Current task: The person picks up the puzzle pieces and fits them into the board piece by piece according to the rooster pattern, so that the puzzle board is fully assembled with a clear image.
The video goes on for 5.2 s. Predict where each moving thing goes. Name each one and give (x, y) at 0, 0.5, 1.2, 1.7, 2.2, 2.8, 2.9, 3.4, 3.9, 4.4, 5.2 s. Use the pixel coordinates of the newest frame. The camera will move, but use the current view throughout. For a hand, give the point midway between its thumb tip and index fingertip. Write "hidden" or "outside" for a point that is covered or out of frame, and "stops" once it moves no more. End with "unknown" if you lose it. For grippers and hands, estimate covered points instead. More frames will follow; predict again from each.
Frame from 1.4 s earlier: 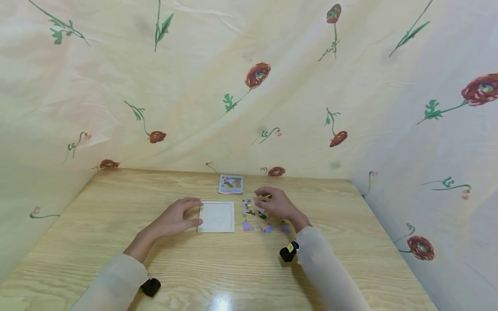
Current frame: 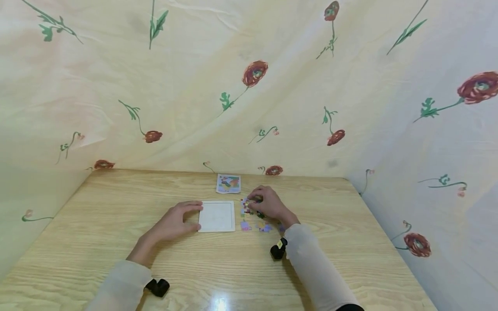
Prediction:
lilac puzzle piece with rooster head: (245, 203) (239, 200) (216, 205) (209, 207) stops
right hand: (255, 203) (249, 202) (227, 205) (220, 207) (218, 206) (218, 207) (219, 206) (254, 199) (273, 201) stops

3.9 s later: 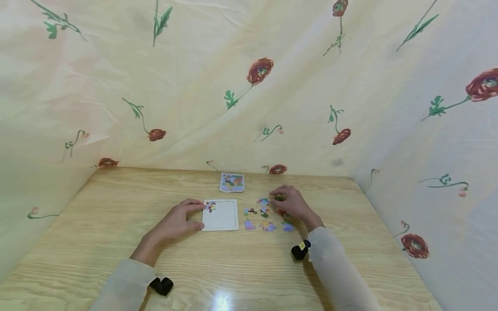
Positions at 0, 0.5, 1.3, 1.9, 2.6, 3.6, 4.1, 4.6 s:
blue and lilac puzzle piece: (264, 202) (264, 202) (265, 201) (262, 196) (249, 199) (226, 204) (221, 205) (220, 205)
right hand: (277, 200) (275, 202) (275, 202) (273, 198) (259, 201) (237, 205) (233, 205) (231, 206)

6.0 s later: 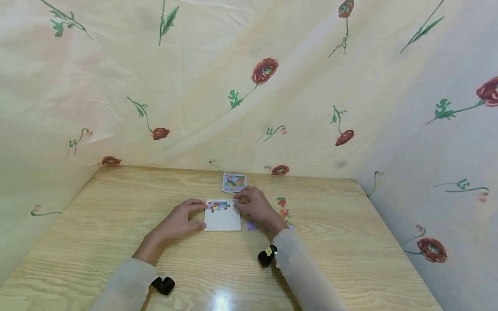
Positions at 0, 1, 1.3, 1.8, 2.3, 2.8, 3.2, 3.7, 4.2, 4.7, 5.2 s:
green and red corner puzzle piece: (282, 201) (282, 201) (282, 201) (281, 200) (282, 200) (281, 198) (275, 199) (266, 199) (254, 201) (245, 205) (237, 206)
right hand: (242, 203) (293, 199) (292, 200) (291, 200) (291, 200) (291, 199) (284, 199) (275, 200) (264, 203) (255, 206) (247, 207)

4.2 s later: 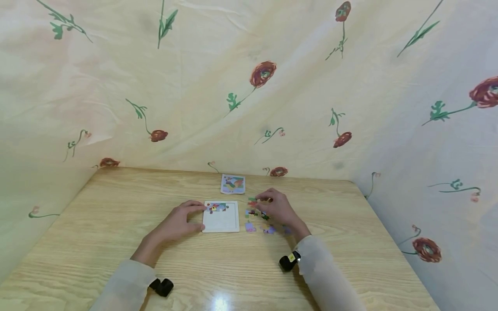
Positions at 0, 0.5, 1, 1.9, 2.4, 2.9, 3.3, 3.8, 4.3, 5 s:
green and red corner puzzle piece: (253, 202) (244, 206) (235, 207) (230, 207) stops
right hand: (263, 204) (253, 207) (246, 208) (240, 207) (240, 207) (238, 207) (239, 207) (258, 209) (262, 215) (261, 216)

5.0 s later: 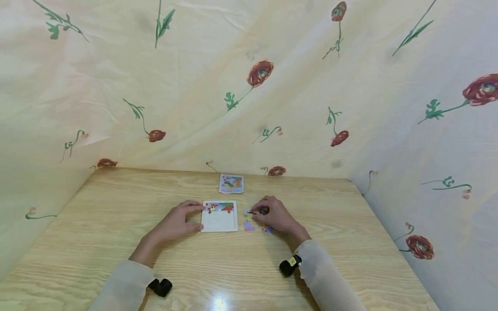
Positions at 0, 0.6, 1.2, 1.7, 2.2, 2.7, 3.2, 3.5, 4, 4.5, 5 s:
blue, lime and brown puzzle piece: (248, 214) (244, 213) (227, 211) (219, 213) (211, 214) stops
right hand: (260, 215) (254, 213) (239, 213) (231, 214) (224, 215) (221, 215) (221, 216) (219, 215) stops

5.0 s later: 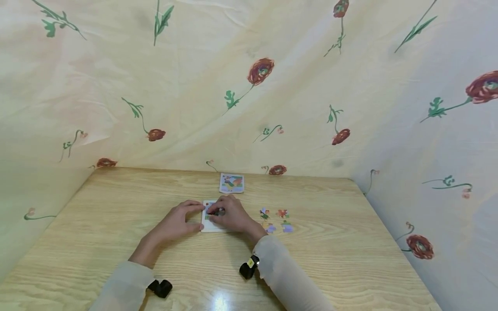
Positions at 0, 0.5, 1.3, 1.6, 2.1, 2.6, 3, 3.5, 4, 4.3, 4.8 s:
dark green multicolored puzzle piece: (265, 213) (265, 213) (265, 213) (265, 213) (265, 213) (265, 213) (265, 213) (265, 213) (263, 211) (258, 210) (249, 210)
right hand: (216, 217) (224, 211) (270, 210) (278, 213) (277, 215) (276, 216) (276, 216) (276, 215) (274, 212) (269, 211) (261, 211)

